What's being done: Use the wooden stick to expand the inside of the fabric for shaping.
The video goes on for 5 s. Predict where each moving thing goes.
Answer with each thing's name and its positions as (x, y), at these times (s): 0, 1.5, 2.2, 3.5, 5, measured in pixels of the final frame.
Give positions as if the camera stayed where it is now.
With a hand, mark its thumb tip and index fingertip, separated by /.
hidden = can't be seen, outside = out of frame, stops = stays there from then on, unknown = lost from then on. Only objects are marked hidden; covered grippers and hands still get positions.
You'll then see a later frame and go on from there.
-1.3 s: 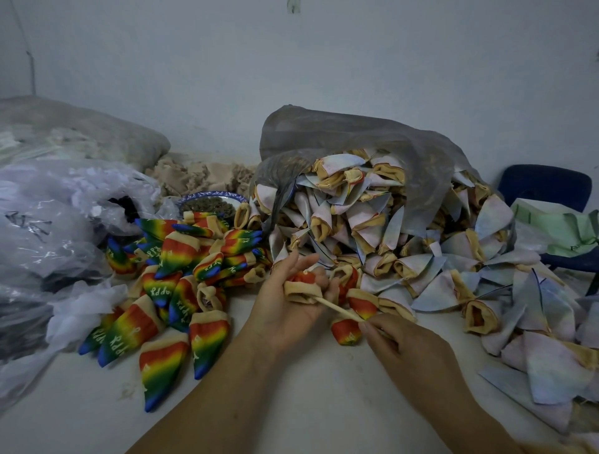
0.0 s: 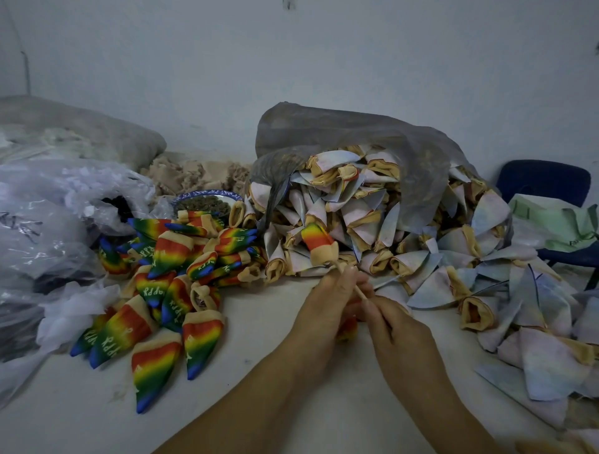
thin wooden stick: (356, 288) (333, 311) (332, 301) (339, 298) (344, 293)
rainbow fabric cone with tan cuff: (319, 242) (299, 288) (297, 277) (298, 271) (298, 262)
left hand: (359, 268)/(373, 285) (307, 253)/(297, 275) (293, 245)/(309, 252) (301, 250)/(321, 249) (306, 247)/(328, 271)
right hand: (369, 305)/(351, 297) (345, 325)/(341, 334) (355, 322)/(349, 328) (358, 318)/(351, 321) (357, 314)/(354, 336)

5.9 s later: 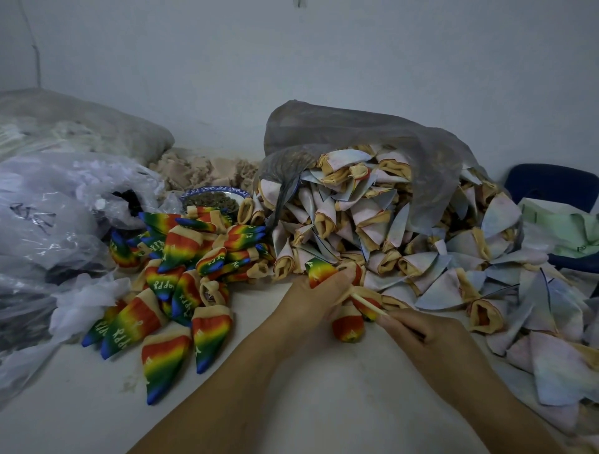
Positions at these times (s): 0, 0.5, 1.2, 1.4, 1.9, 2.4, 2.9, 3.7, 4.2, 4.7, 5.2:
thin wooden stick: (369, 305) (355, 304) (365, 305) (361, 306) (373, 300) (376, 298) (358, 304) (377, 297) (364, 304) (383, 297) (379, 292)
rainbow fabric cone with tan cuff: (327, 277) (330, 269) (329, 276) (331, 274) (346, 269) (340, 272) (340, 266) (342, 274) (338, 271) (346, 264) (344, 266)
left hand: (351, 274)/(352, 302) (350, 259)/(345, 304) (356, 271)/(355, 300) (355, 265)/(353, 313) (339, 254)/(354, 264) (337, 261)/(340, 264) (341, 258)/(352, 269) (338, 283)/(360, 268) (341, 284)/(362, 277) (322, 262)/(331, 263) (335, 251)/(344, 255)
right hand: (388, 324)/(377, 328) (364, 311)/(345, 336) (374, 315)/(362, 331) (366, 312)/(357, 339) (380, 313)/(365, 320) (395, 313)/(381, 309) (363, 313)/(347, 333) (387, 306)/(376, 302) (371, 310)/(361, 337) (385, 305)/(373, 298) (395, 307)/(384, 297)

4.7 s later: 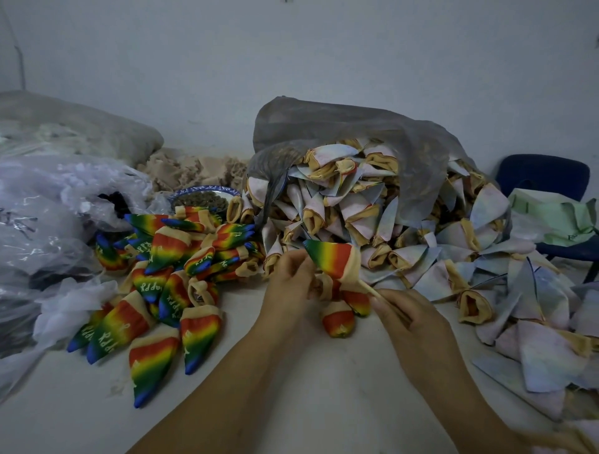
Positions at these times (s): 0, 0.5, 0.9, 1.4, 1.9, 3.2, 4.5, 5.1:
rainbow fabric cone with tan cuff: (334, 259) (331, 262) (338, 275) (343, 267) (340, 272) (344, 260) (327, 258) (326, 264)
left hand: (310, 259)/(319, 259) (321, 247)/(332, 251) (332, 258)/(336, 282) (337, 255)/(341, 280) (342, 259)/(349, 276) (327, 257)/(345, 258) (322, 252)/(327, 290) (352, 269)/(357, 289)
right hand: (373, 299)/(361, 293) (384, 302)/(373, 291) (398, 294)/(386, 295) (381, 300)/(361, 290) (392, 297)/(379, 297) (372, 303)/(361, 312) (381, 301)/(379, 313) (379, 304)/(372, 314)

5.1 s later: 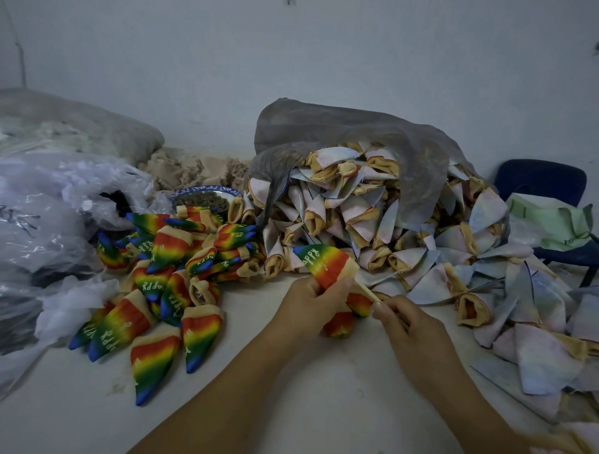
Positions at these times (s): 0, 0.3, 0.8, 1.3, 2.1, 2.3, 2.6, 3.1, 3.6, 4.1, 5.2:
thin wooden stick: (369, 293) (367, 276) (371, 274) (336, 297) (347, 303) (345, 304) (340, 311) (342, 309) (342, 309) (330, 300) (339, 311)
rainbow fabric cone with tan cuff: (327, 265) (233, 248) (202, 239) stops
rainbow fabric cone with tan cuff: (339, 324) (339, 324) (336, 308) (287, 276) (307, 283) (304, 283) (303, 284) (308, 285) (312, 287) (293, 274) (312, 287)
left hand: (353, 271)/(357, 291) (263, 226)/(294, 231) (357, 317)/(360, 297) (279, 248)/(293, 248) (305, 252)/(317, 262) (299, 249)/(312, 260) (294, 247)/(310, 259) (309, 252)/(323, 261) (308, 250)/(328, 272) (269, 245)/(306, 255) (311, 252)/(326, 278)
right hand: (379, 305)/(372, 316) (386, 301)/(384, 314) (392, 300)/(389, 316) (363, 319)/(368, 334) (364, 318)/(371, 330) (362, 318)/(369, 332) (358, 321)/(363, 334) (358, 319)/(364, 334) (357, 319)/(361, 330) (358, 319)/(359, 329) (350, 318)/(341, 337)

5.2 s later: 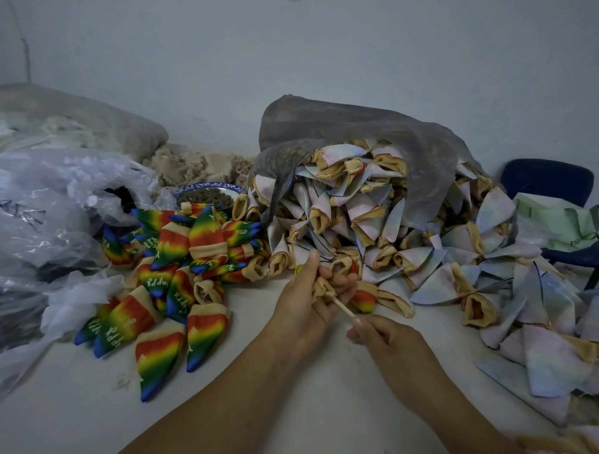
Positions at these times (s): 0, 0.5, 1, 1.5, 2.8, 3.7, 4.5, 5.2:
thin wooden stick: (344, 309) (336, 296) (341, 304) (348, 303) (349, 309) (328, 313) (338, 305) (347, 299)
rainbow fabric cone with tan cuff: (318, 285) (292, 272) (306, 278) (316, 279) (309, 276) (294, 277) (305, 265) (293, 276)
left hand: (317, 249)/(332, 276) (268, 241)/(303, 249) (298, 242)/(316, 263) (318, 253)/(335, 273) (334, 271)/(327, 294) (308, 252)/(321, 276) (339, 261)/(329, 293) (317, 258)/(326, 281)
right hand: (355, 316)/(347, 335) (363, 316)/(374, 345) (362, 316)/(366, 333) (360, 314)/(359, 332) (358, 319)/(356, 339) (342, 321)/(337, 340) (345, 308)/(341, 342) (373, 305)/(368, 306)

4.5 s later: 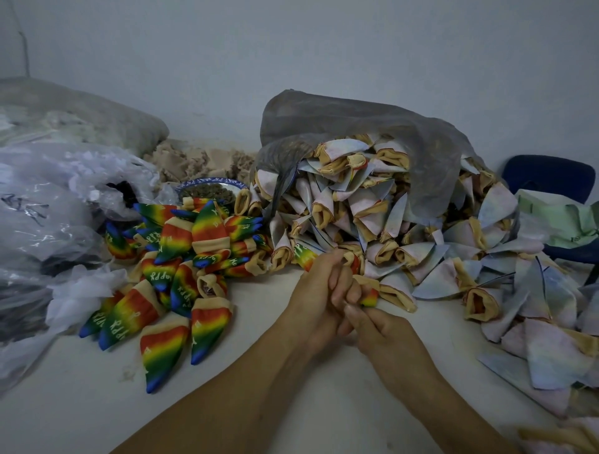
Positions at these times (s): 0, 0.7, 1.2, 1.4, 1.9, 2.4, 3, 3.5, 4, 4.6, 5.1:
thin wooden stick: (341, 300) (350, 294) (342, 301) (341, 303) (354, 293) (349, 286) (360, 286) (362, 289) (352, 299) (341, 303) (356, 299)
rainbow fabric cone with tan cuff: (308, 259) (296, 271) (301, 266) (306, 261) (314, 261) (308, 255) (332, 252) (327, 256) (315, 272) (313, 278) (322, 271)
left hand: (342, 255)/(332, 287) (319, 252)/(329, 276) (322, 262)/(338, 287) (329, 262)/(341, 289) (324, 246)/(340, 258) (300, 244)/(323, 240) (328, 242)/(361, 255) (326, 245)/(327, 230) (312, 237)/(323, 232) (314, 239)/(318, 270) (316, 238)/(321, 274)
right hand: (348, 303)/(344, 336) (376, 299)/(371, 301) (357, 309)/(353, 320) (349, 311)/(337, 325) (366, 303)/(359, 307) (369, 304)/(362, 308) (370, 297)/(356, 315) (376, 303)/(365, 311) (364, 310)/(357, 318) (349, 312)/(339, 327) (363, 308)/(359, 324)

